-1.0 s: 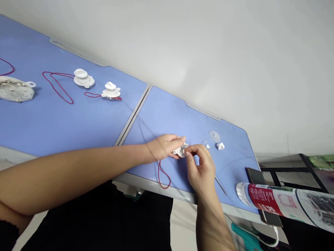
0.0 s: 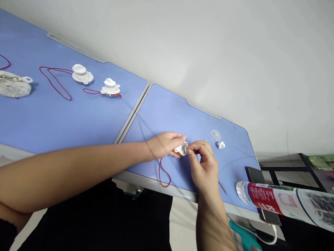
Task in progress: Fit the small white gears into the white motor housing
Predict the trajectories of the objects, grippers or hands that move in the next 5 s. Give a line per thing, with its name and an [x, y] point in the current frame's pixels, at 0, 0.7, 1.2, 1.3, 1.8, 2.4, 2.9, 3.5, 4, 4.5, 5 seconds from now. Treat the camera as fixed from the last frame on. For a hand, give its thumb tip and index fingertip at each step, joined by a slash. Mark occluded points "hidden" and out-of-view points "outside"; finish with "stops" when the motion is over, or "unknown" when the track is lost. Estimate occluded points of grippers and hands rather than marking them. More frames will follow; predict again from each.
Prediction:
small translucent white gear: hidden hidden hidden hidden hidden hidden hidden [204, 163] [201, 158] [197, 152] [192, 153]
left hand: [191, 137]/[189, 146] [191, 138]/[188, 147] [193, 137]/[187, 147] [192, 138]/[187, 147] [184, 148]/[188, 149] [185, 148]/[190, 147] [186, 144]/[190, 145] [188, 150]/[189, 146] [190, 148]/[190, 147] stops
right hand: [190, 149]/[188, 152] [188, 149]/[186, 152] [188, 150]/[184, 152] [187, 151]/[184, 152] [183, 152]/[179, 152] [183, 153]/[180, 153] [201, 152]/[199, 153] [208, 165]/[207, 165] [206, 164]/[202, 163] [197, 151]/[196, 150] [194, 153]/[192, 152]

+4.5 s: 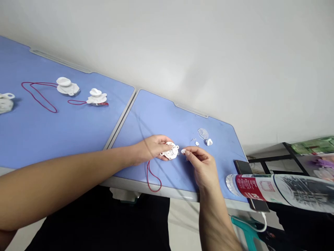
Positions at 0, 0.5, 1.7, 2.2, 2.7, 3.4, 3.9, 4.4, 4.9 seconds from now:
small translucent white gear: [183, 151] [179, 153] [188, 158] stops
small white gear: [197, 143] [197, 143] [197, 143] [194, 143] [192, 142] [176, 145] [178, 146] [176, 146] [175, 145]
right hand: [184, 150]/[183, 150] [181, 153]/[180, 153] [193, 161]/[187, 160] [197, 142]/[195, 143] [193, 141]/[190, 142] [177, 144]/[178, 146] [179, 146]/[177, 143] [177, 145]/[175, 144] [174, 147]/[172, 144]

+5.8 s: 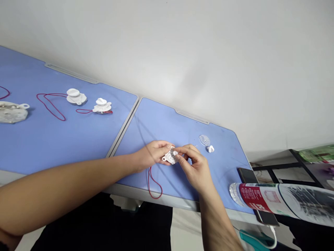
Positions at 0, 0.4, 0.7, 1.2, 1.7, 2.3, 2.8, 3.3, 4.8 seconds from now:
right hand: [177, 155]/[172, 151] [177, 156]/[172, 149] [179, 155]/[175, 155] [176, 156]/[174, 156] [197, 148]/[194, 149] [192, 166]/[192, 166] [189, 158]/[187, 162] [193, 168]/[187, 167] [196, 147]/[194, 147]

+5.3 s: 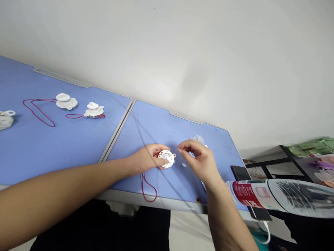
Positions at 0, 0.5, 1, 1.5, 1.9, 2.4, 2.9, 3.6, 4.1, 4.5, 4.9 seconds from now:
left hand: [170, 163]/[173, 153] [173, 161]/[175, 156] [171, 149]/[172, 154] [171, 150]/[172, 154] [171, 150]/[172, 153] [172, 151]/[172, 152] [172, 164]/[174, 154] [171, 163]/[173, 157] [171, 164]/[168, 154] [171, 166]/[167, 156] [171, 166]/[167, 157]
right hand: [181, 150]/[179, 152] [172, 154]/[167, 157] [172, 154]/[166, 156] [172, 153]/[166, 156] [172, 153]/[168, 155] [173, 154]/[169, 155] [172, 155]/[168, 157] [172, 156]/[168, 159] [172, 157]/[168, 160] [170, 158]/[170, 161] [169, 158]/[170, 161]

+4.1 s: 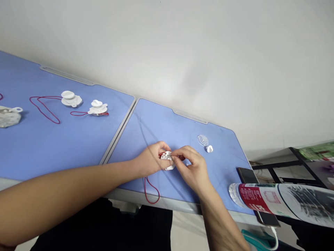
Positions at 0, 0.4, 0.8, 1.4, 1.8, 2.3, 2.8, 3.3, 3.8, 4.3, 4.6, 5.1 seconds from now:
left hand: [174, 164]/[171, 154] [174, 166]/[170, 156] [174, 166]/[170, 157] [175, 167]/[171, 157] [177, 169]/[172, 159] [172, 161]/[177, 158] [174, 160]/[176, 159] [172, 159]/[175, 160] [171, 160]/[175, 158] [172, 160]/[175, 154] [171, 160]/[175, 153] [173, 159]/[175, 150]
right hand: [175, 156]/[172, 160] [174, 158]/[173, 161] [172, 158]/[174, 161] [171, 158]/[172, 160] [172, 159]/[171, 162] [174, 159]/[173, 161] [174, 160]/[173, 162] [172, 161]/[174, 162] [170, 161]/[174, 162] [175, 161]/[173, 163] [175, 162]/[171, 164] [172, 163]/[168, 165]

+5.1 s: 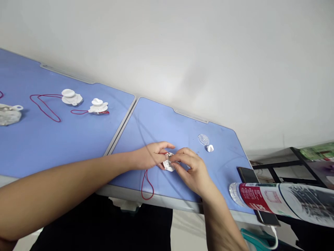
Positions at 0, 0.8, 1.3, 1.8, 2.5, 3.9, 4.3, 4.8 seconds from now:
right hand: [173, 162]/[168, 164] [174, 161]/[176, 161] [174, 162]/[175, 161] [174, 162]/[174, 161] [173, 160]/[170, 159] [174, 160]/[171, 161] [175, 162]/[174, 161] [176, 163]/[176, 163]

